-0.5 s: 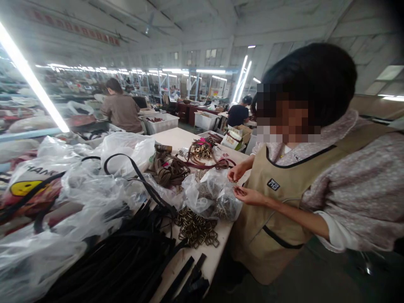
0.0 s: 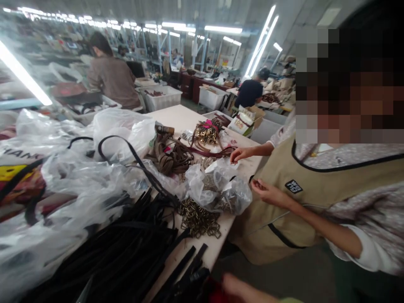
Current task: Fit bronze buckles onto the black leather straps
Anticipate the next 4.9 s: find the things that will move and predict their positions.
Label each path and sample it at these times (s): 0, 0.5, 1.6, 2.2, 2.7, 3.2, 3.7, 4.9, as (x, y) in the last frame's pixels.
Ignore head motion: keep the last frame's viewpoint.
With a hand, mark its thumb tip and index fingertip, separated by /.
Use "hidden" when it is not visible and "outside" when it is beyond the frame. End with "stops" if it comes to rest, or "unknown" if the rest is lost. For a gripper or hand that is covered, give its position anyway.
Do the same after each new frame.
red and yellow scissors: hidden outside outside (208, 300) outside (194, 300) outside (159, 203)
black leather strap: hidden hidden (200, 288) (175, 299) outside outside outside hidden
right hand: (261, 185)/(248, 190) outside outside outside outside outside outside (153, 208)/(150, 203)

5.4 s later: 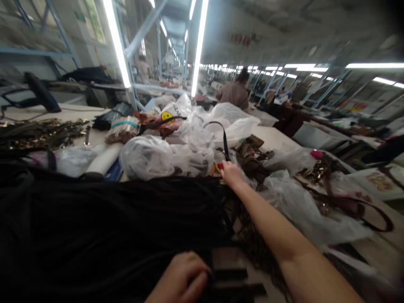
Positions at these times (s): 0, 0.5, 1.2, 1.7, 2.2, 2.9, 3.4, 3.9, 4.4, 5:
black leather strap: hidden (209, 301) outside outside outside (202, 293) (207, 291) hidden hidden hidden
bronze buckle: hidden (220, 302) outside outside outside (213, 297) (216, 293) hidden hidden hidden
black leather strap: hidden hidden hidden hidden outside hidden hidden (231, 294) (222, 287) outside
right hand: (223, 174)/(222, 168) (229, 295)/(226, 297) outside outside outside (223, 284)/(218, 276) (234, 277)/(227, 265) (256, 296)/(249, 294) outside/(233, 295) outside

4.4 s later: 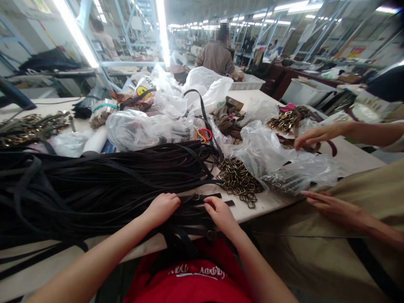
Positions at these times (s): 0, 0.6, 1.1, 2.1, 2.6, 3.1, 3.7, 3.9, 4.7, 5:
black leather strap: (197, 199) (210, 198) (211, 196) (198, 190) (200, 188) (204, 196) (205, 208) (207, 204) (192, 203) (192, 207)
bronze buckle: hidden hidden hidden (202, 198) (207, 196) (210, 195) (210, 207) (205, 208) (192, 200) (193, 206)
left hand: (178, 204)/(177, 205) (204, 208)/(208, 209) (205, 201)/(203, 206) (201, 200)/(201, 200) (199, 194)/(199, 200) (201, 199)/(199, 205) (202, 209)/(202, 215) (202, 205)/(204, 203) (188, 203)/(189, 205) (190, 208)/(192, 207)
right hand: (207, 205)/(205, 201) (218, 197)/(215, 204) (234, 191)/(232, 188) (203, 201)/(203, 193) (209, 198)/(208, 190) (212, 198)/(212, 188) (211, 205)/(206, 200) (204, 204)/(205, 200) (192, 202)/(195, 205) (195, 207)/(194, 208)

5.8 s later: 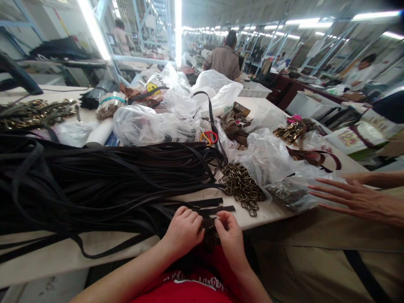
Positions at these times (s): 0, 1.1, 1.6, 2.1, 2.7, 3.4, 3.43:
black leather strap: (208, 221) (199, 234) hidden hidden hidden hidden hidden
bronze buckle: (210, 224) (202, 245) stops
black leather strap: (211, 202) (220, 208) (228, 199) (220, 190) (228, 207) (229, 212) (228, 213)
bronze buckle: hidden hidden hidden (226, 200) (218, 210) (227, 206) (226, 206)
left hand: (204, 229)/(203, 225) (204, 212)/(202, 209) (212, 202)/(211, 210) (211, 195)/(211, 201) (216, 209)/(217, 208) (215, 209)/(211, 218) (215, 210)/(211, 218)
right hand: (216, 220)/(216, 217) (227, 214)/(230, 204) (237, 195)/(235, 197) (231, 199)/(228, 199) (223, 202)/(215, 204) (231, 207)/(229, 198) (231, 208)/(228, 199)

